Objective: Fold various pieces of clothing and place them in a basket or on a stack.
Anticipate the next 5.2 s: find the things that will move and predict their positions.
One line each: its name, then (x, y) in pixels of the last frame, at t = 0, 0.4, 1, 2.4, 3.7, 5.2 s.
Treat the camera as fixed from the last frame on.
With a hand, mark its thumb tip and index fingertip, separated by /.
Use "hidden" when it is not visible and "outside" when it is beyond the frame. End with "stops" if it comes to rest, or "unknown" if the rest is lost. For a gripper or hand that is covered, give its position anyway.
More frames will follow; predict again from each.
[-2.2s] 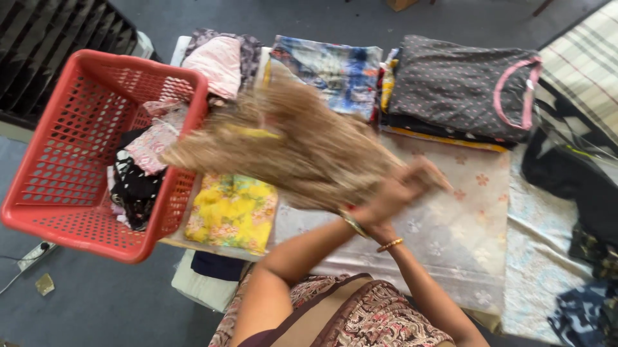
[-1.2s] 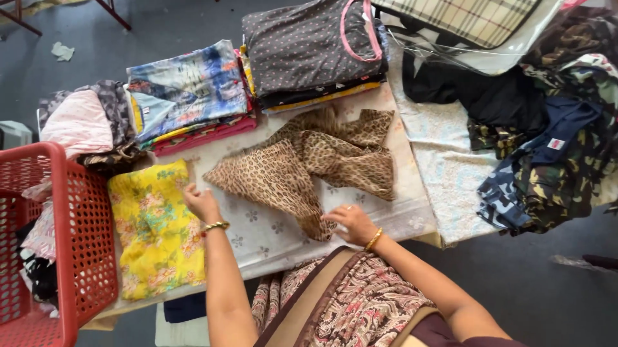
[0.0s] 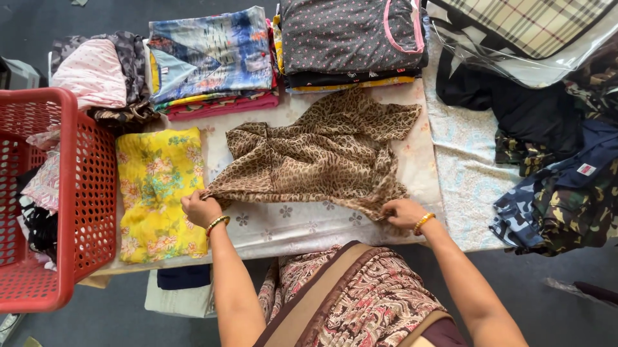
leopard-print top: (319, 159) (322, 160) (324, 163) (501, 152) (296, 181) (318, 145)
left hand: (205, 197)/(206, 191) (294, 174)/(299, 167) (354, 125)/(355, 119) (365, 240)/(374, 230) (220, 264)/(213, 258) (186, 196)/(192, 191)
right hand: (391, 219)/(384, 215) (372, 184)/(386, 159) (407, 200)/(411, 177) (573, 41)/(580, 21) (392, 118)/(391, 114) (477, 167)/(479, 170)

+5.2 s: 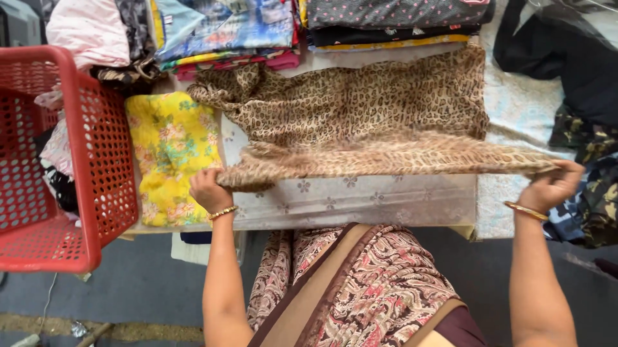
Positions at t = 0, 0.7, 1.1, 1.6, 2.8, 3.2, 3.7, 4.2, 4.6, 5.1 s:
leopard-print top: (362, 125) (364, 149) (361, 130) (367, 128) (361, 127) (368, 138) (352, 139) stops
left hand: (215, 177)/(221, 171) (253, 224)/(260, 226) (227, 152)/(232, 155) (253, 174)/(235, 172) (244, 181)/(239, 174) (253, 195)/(247, 185) (248, 193)/(228, 179) (251, 118)/(240, 117) (303, 164)/(307, 161) (280, 187)/(284, 166)
right hand: (553, 160)/(556, 164) (501, 205)/(497, 199) (512, 143)/(509, 137) (499, 181)/(518, 178) (497, 175)/(512, 168) (503, 193)/(515, 186) (475, 169)/(484, 157) (382, 168)/(379, 153) (350, 169)/(346, 153) (299, 139)/(302, 129)

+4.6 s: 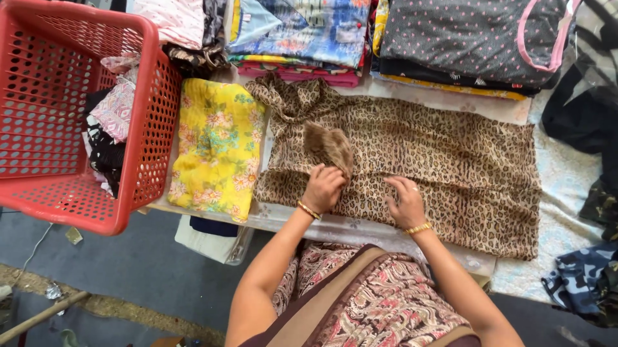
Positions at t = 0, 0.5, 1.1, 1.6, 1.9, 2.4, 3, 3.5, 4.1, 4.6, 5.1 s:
leopard-print top: (396, 164) (391, 167) (394, 160) (393, 160) (397, 160) (409, 153) (397, 146) (396, 149) (387, 170) (394, 172) (390, 166)
left hand: (340, 181)/(344, 179) (308, 197)/(319, 178) (276, 198)/(276, 177) (260, 193)/(268, 184) (270, 200)/(275, 183) (323, 98)/(327, 84) (285, 63)/(290, 57) (270, 77)/(281, 68) (264, 157)/(274, 152) (307, 133)/(312, 121) (295, 108)/(301, 104)
right hand: (386, 196)/(386, 179) (339, 155)/(344, 145) (425, 201)/(427, 202) (414, 223)/(419, 222) (433, 218)/(435, 211) (515, 137)/(518, 121) (512, 122)/(514, 116) (528, 126)/(527, 122) (530, 197)/(524, 192) (522, 168)/(519, 150) (525, 152)/(521, 148)

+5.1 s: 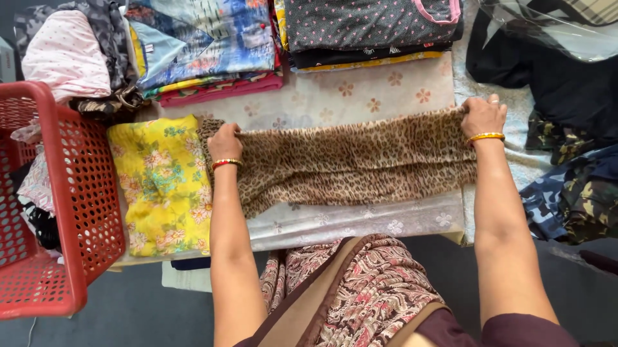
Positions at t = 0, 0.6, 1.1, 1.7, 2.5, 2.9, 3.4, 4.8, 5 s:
leopard-print top: (343, 164) (349, 153) (350, 153) (350, 153) (347, 150) (339, 151) (347, 152) (338, 159) (333, 164)
left hand: (234, 135)/(239, 130) (210, 163)/(201, 161) (202, 153)/(206, 155) (240, 157)/(244, 153) (227, 150)/(225, 133) (218, 136)/(220, 134) (214, 140)/(217, 141) (210, 214)/(212, 207) (212, 215)/(215, 211)
right hand: (467, 113)/(463, 110) (383, 161)/(379, 148) (326, 173)/(323, 161) (312, 152)/(317, 129) (327, 189)/(318, 190) (328, 213)/(325, 221) (373, 156)/(361, 155) (485, 181)/(499, 188) (471, 177)/(482, 178)

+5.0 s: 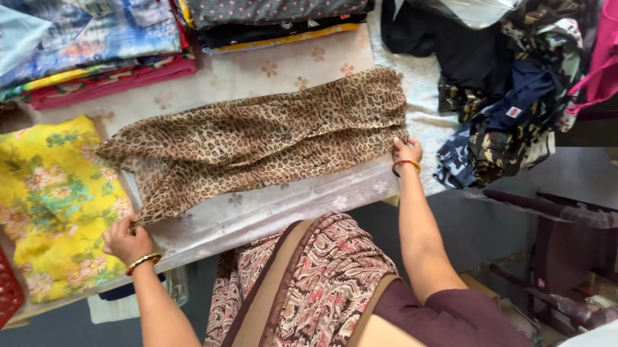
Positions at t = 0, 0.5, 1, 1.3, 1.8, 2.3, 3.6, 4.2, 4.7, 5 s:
leopard-print top: (266, 145) (261, 139) (265, 141) (266, 134) (266, 136) (265, 137) (267, 116) (267, 123) (271, 138) (276, 138)
left hand: (136, 226)/(138, 221) (133, 226)/(133, 226) (127, 224)/(126, 216) (125, 219)/(126, 211) (141, 196)/(133, 193) (133, 203)/(129, 194) (133, 202)/(127, 193) (163, 174)/(156, 156) (247, 173)/(238, 149) (302, 155)/(298, 136)
right hand: (396, 137)/(405, 136) (411, 141)/(416, 139) (315, 134)/(309, 125) (287, 135)/(282, 135) (307, 156)/(299, 150) (285, 93)/(275, 88) (317, 135)/(312, 135) (305, 156)/(301, 145) (370, 149)/(376, 143) (405, 133)/(418, 128)

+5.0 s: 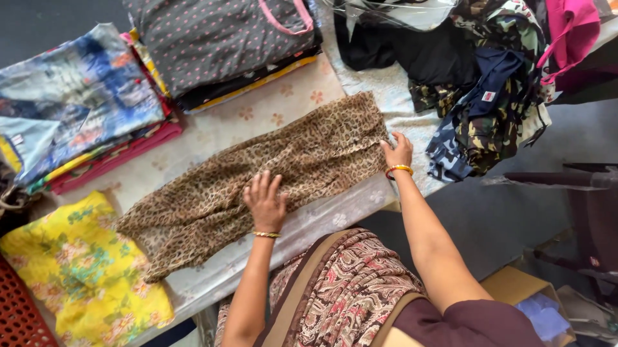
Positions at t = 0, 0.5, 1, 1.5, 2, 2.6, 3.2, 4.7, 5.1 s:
leopard-print top: (261, 178) (259, 182) (255, 186) (222, 205) (221, 204) (214, 209) (194, 205) (184, 209) (192, 167)
left hand: (284, 190)/(275, 174) (318, 179)/(312, 159) (319, 172)/(312, 156) (243, 192)/(251, 181) (229, 209)/(222, 198) (200, 227)/(189, 213) (141, 244)/(114, 229) (152, 245)/(146, 245) (138, 185)/(129, 168)
right hand: (383, 141)/(394, 133) (360, 128)/(371, 122) (351, 131)/(357, 126) (287, 187)/(273, 171) (235, 221)/(213, 200) (201, 238)/(183, 217) (152, 237)/(132, 215) (129, 211)/(120, 196) (222, 137)/(208, 120)

